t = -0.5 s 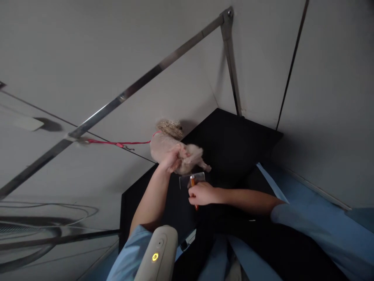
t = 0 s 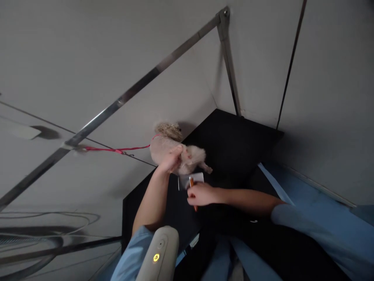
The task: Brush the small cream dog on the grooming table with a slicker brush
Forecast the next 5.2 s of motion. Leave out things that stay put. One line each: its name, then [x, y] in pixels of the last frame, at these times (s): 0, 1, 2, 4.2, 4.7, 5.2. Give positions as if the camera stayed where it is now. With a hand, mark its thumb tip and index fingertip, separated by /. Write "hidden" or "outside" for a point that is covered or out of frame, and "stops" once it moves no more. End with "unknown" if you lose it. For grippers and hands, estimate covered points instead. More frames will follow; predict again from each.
slicker brush with orange handle: [192, 183] [210, 174] [210, 160] [185, 175] [191, 167] [197, 160]
left hand: [184, 145]/[184, 154] [176, 157]/[175, 162] [174, 159]/[176, 163] [167, 167]/[161, 169] [168, 171]/[166, 161] [171, 173]/[169, 160]
right hand: [187, 201]/[191, 202] [219, 176]/[211, 173] [213, 161]/[208, 158] [200, 165]/[194, 163] [199, 163]/[194, 161] [201, 164]/[199, 163]

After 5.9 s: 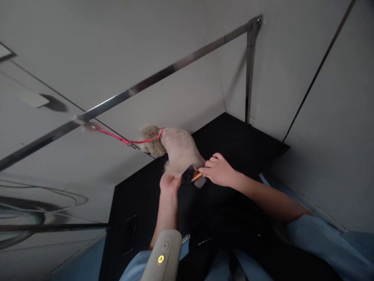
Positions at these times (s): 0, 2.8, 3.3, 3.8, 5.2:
slicker brush with orange handle: [196, 177] [205, 169] [212, 182] [204, 161] [238, 131]
small cream dog: [177, 148] hidden hidden [178, 147] [187, 136]
right hand: [206, 165]/[204, 165] [210, 189]/[214, 191] [212, 180]/[217, 185] [212, 171]/[214, 177] [233, 138]/[232, 141]

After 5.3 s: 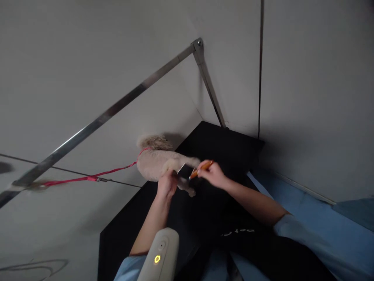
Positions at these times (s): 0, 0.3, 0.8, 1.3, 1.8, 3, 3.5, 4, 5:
slicker brush with orange handle: [193, 173] [196, 162] [186, 189] [188, 185] [200, 170] [213, 203] [213, 203] [222, 197] [221, 190]
small cream dog: [162, 163] [161, 167] [160, 167] [163, 167] [170, 166] hidden [172, 168] stops
right hand: [200, 164]/[203, 164] [200, 161]/[204, 162] [191, 179]/[195, 177] [194, 171]/[198, 171] [200, 170]/[203, 172] [219, 199]/[223, 201] [222, 194]/[227, 197] [216, 195]/[221, 198] [223, 189]/[228, 192]

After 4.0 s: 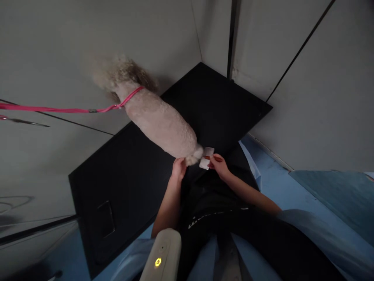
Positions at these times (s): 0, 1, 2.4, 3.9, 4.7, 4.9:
slicker brush with orange handle: [208, 158] [208, 151] [199, 144] hidden [219, 145] [201, 136]
small cream dog: [155, 120] [153, 117] hidden [147, 111] [150, 96] [151, 100]
left hand: [185, 156]/[183, 156] [192, 154]/[198, 152] unknown
right hand: [203, 155]/[206, 159] [212, 151]/[215, 154] [216, 151]/[210, 147] unknown

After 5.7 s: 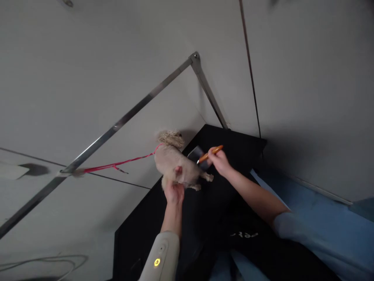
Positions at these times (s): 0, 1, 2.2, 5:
slicker brush with orange handle: [202, 158] [205, 147] [198, 166] [209, 178]
right hand: [199, 154]/[204, 157] [201, 153]/[204, 153] [201, 157]/[204, 156] [209, 191]/[205, 192]

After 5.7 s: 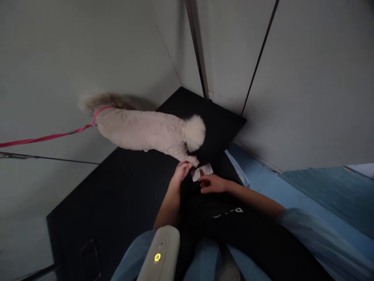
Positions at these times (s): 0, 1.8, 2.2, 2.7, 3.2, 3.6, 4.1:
slicker brush with orange handle: [202, 173] [171, 167] [177, 152] [211, 146] [194, 149] [198, 146] [186, 146]
small cream dog: [143, 130] [143, 125] [144, 121] [145, 121] [145, 124] [137, 119] [141, 122]
left hand: [190, 159]/[188, 161] [161, 203]/[163, 208] [162, 203]/[163, 207] [166, 138]/[173, 146] [152, 133]/[171, 135] [131, 133]/[157, 132] [132, 123]/[157, 126]
right hand: [200, 191]/[196, 183] [175, 159]/[177, 156] [182, 147]/[184, 145] [215, 142]/[216, 142] [191, 146]/[191, 147] [195, 144]/[199, 146] [182, 153]/[181, 154]

